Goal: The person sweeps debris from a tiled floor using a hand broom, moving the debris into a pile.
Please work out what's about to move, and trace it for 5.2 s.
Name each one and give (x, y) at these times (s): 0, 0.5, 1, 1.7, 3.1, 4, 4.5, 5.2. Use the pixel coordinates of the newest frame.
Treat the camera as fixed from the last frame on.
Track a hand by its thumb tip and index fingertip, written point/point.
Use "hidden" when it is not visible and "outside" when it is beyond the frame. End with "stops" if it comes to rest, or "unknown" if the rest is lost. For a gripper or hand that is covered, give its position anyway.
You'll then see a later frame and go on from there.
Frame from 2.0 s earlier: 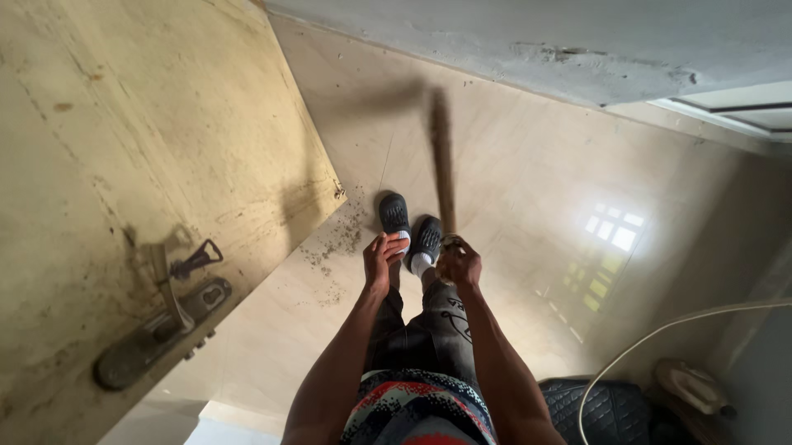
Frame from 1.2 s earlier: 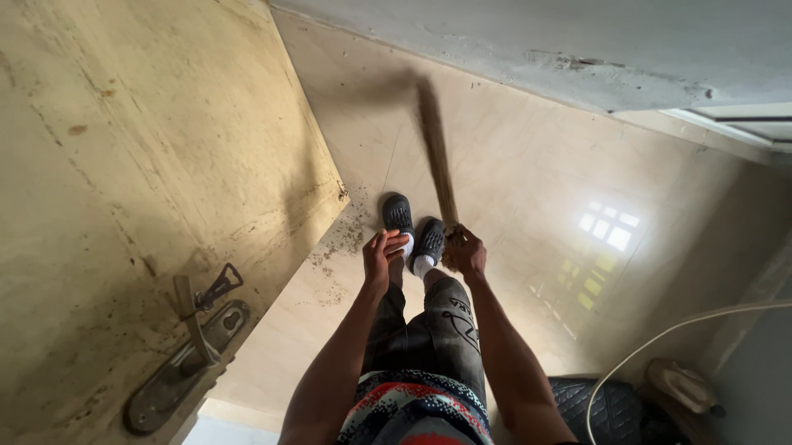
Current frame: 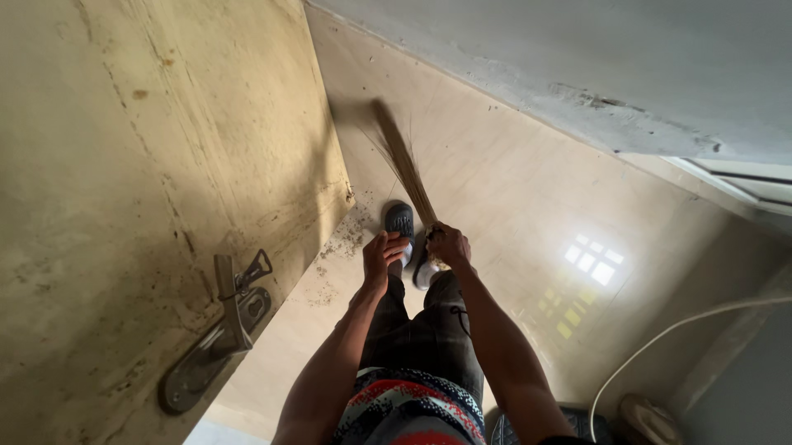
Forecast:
straw hand broom: (408, 177) (443, 167) (454, 145) (438, 134) (376, 232) (298, 267) (243, 272) (180, 282)
cream metal door: (161, 198) (161, 198) (161, 198) (161, 198) (161, 198) (20, 95) outside outside
left hand: (382, 233)/(397, 234) (395, 231)/(410, 231) (399, 228)/(415, 225) (407, 216)/(423, 213) (309, 292)/(318, 251) (239, 289)/(254, 249) (159, 308)/(171, 272) (38, 328)/(39, 280)
right hand: (428, 246)/(437, 224) (455, 210)/(457, 202) (468, 199)/(471, 188) (462, 181)/(463, 172) (383, 214)/(365, 211) (299, 255)/(278, 255) (255, 252)/(226, 260) (181, 262)/(155, 270)

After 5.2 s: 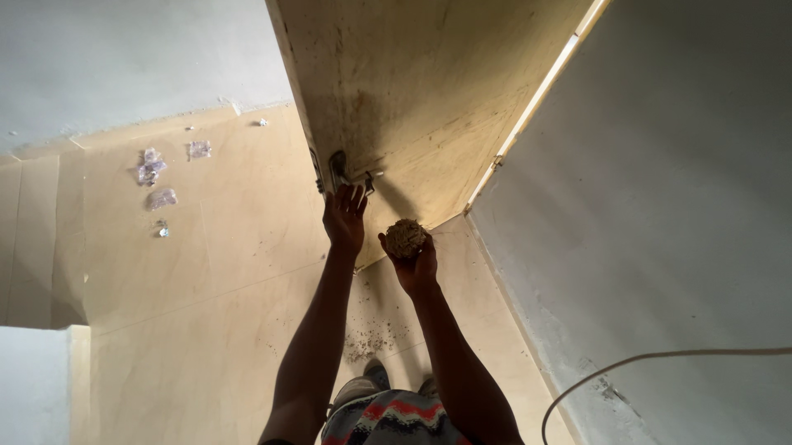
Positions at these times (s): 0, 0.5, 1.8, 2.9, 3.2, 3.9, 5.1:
straw hand broom: (406, 237) (405, 241) (473, 306) (482, 294) (498, 286) (482, 279) (482, 261)
cream metal door: (415, 105) (386, 185) stops
left hand: (327, 194)/(345, 183) (336, 217)/(354, 204) (436, 309)/(448, 312) (457, 315)/(467, 318) (456, 313)/(466, 315) (457, 306)/(468, 309) (447, 295)/(458, 297)
right hand: (424, 231)/(405, 223) (423, 234)/(405, 228) (468, 352)/(477, 337) (494, 336)/(493, 335) (497, 322)/(498, 318) (493, 325)/(494, 318) (487, 296)/(489, 300)

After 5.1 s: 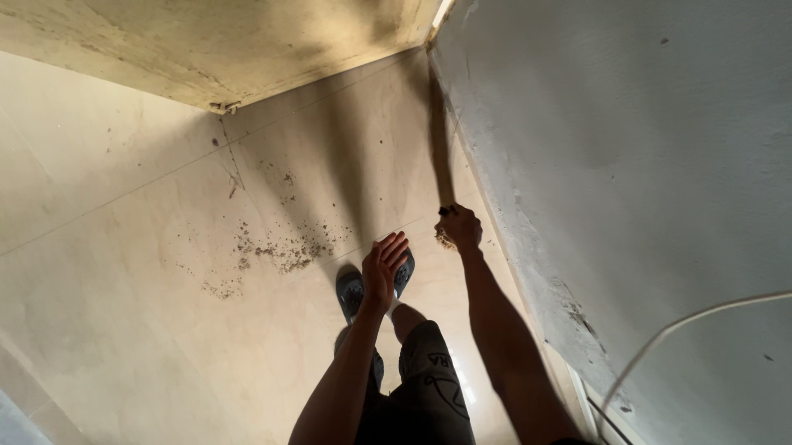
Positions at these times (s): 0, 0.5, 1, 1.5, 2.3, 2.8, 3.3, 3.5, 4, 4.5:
straw hand broom: (441, 155) (429, 149) (434, 145) (416, 161) (424, 199) (395, 186) (401, 212) (389, 218) (397, 249) (417, 284)
left hand: (373, 243)/(394, 234) (368, 242)/(388, 233) (366, 247)/(385, 237) (364, 258)/(384, 246) (354, 280)/(373, 266) (349, 287)/(369, 272) (348, 295)/(367, 280) (343, 302)/(362, 287) (330, 320)/(352, 307) (318, 328)/(342, 314)
right hand: (442, 211)/(445, 213) (435, 209)/(442, 202) (442, 200)/(446, 195) (430, 224)/(433, 208) (423, 274)/(437, 251) (406, 245)/(415, 233) (407, 274)/(416, 259) (398, 294)/(411, 274) (391, 310)/(405, 291) (392, 336)/(415, 320)

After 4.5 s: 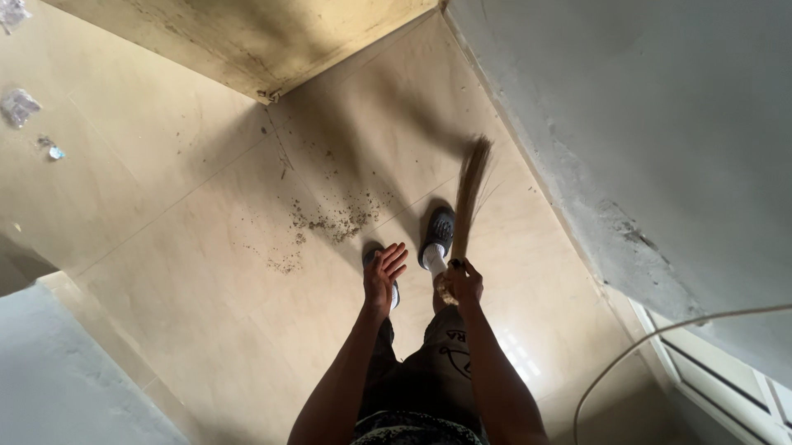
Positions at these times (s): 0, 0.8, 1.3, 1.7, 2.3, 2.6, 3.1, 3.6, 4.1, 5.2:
straw hand broom: (463, 220) (442, 250) (435, 250) (407, 249) (413, 258) (437, 250) (413, 237) (421, 229) (440, 227) (418, 194)
left hand: (376, 250)/(395, 244) (364, 271)/(385, 265) (367, 278)/(386, 273) (372, 287)/(389, 281) (372, 296)/(389, 289) (370, 291)/(389, 284) (369, 283)/(389, 276) (360, 275)/(380, 269) (356, 263)/(376, 257) (378, 241)/(397, 235)
right hand: (445, 271)/(465, 256) (428, 297)/(434, 284) (419, 314)/(434, 299) (404, 314)/(413, 295) (408, 316)/(418, 296) (423, 315)/(439, 297) (411, 301)/(424, 280) (416, 282)/(430, 269) (424, 291)/(440, 270) (429, 250)/(439, 237)

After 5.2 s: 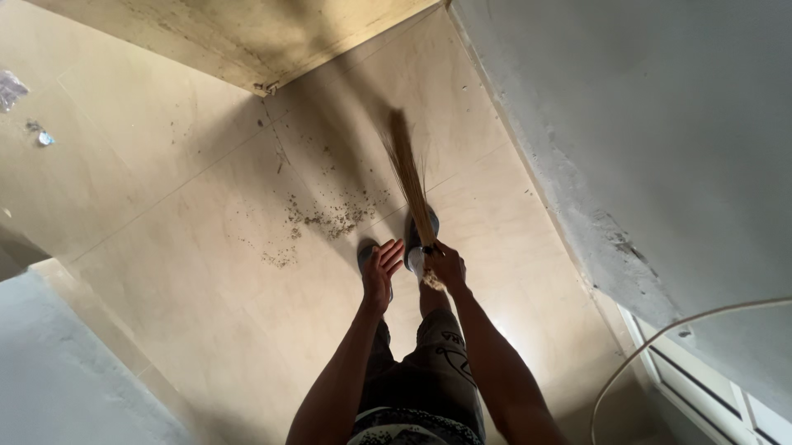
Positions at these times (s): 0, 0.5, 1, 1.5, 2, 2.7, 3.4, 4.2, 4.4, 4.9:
straw hand broom: (415, 198) (421, 188) (444, 172) (421, 166) (410, 153) (392, 204) (344, 288) (275, 300) (217, 279) (55, 170)
left hand: (374, 247)/(393, 241) (377, 241)/(396, 234) (379, 235)/(397, 227) (379, 229)/(396, 221) (373, 233)/(391, 223) (345, 264)/(364, 255) (312, 289)/(332, 277) (224, 307)/(252, 285) (169, 292)/(192, 268) (17, 189)/(36, 164)
right hand: (423, 255)/(434, 241) (427, 245)/(440, 228) (440, 238)/(455, 217) (437, 234)/(445, 212) (430, 211)/(435, 194) (401, 252)/(403, 235) (364, 287)/(343, 281) (289, 307)/(287, 297) (248, 274)/(252, 261) (70, 125)/(84, 99)

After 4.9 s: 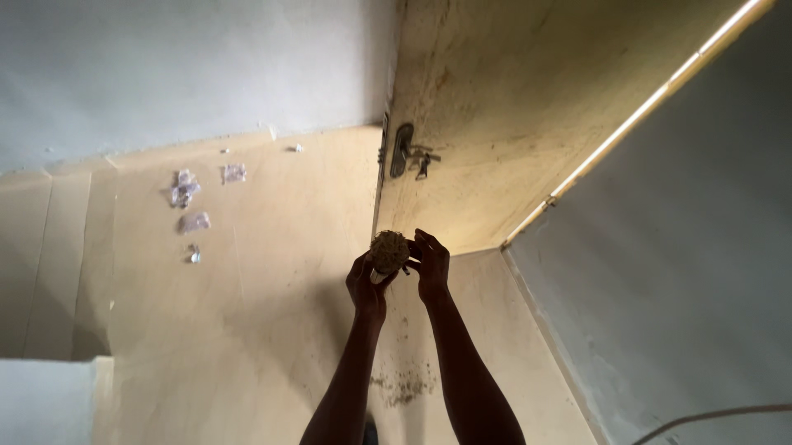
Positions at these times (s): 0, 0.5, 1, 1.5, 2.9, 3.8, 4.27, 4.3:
straw hand broom: (389, 253) (380, 205) (379, 199) (379, 212) (500, 356) (590, 379) (619, 377) (621, 376)
cream metal door: (507, 111) (507, 111) (522, 79) (525, 78) (647, 229) (744, 288) (766, 295) (765, 295)
left hand: (367, 257)/(375, 249) (360, 205)/(370, 202) (358, 195)/(369, 195) (359, 215)/(367, 211) (477, 348)/(484, 343) (572, 362)/(575, 352) (605, 358)/(605, 348) (607, 357)/(607, 348)
right hand: (420, 236)/(415, 229) (427, 170)/(425, 160) (421, 155)/(418, 149) (427, 168)/(424, 162) (586, 333)/(576, 313) (682, 401)/(702, 393) (698, 398)/(701, 384) (700, 397)/(704, 384)

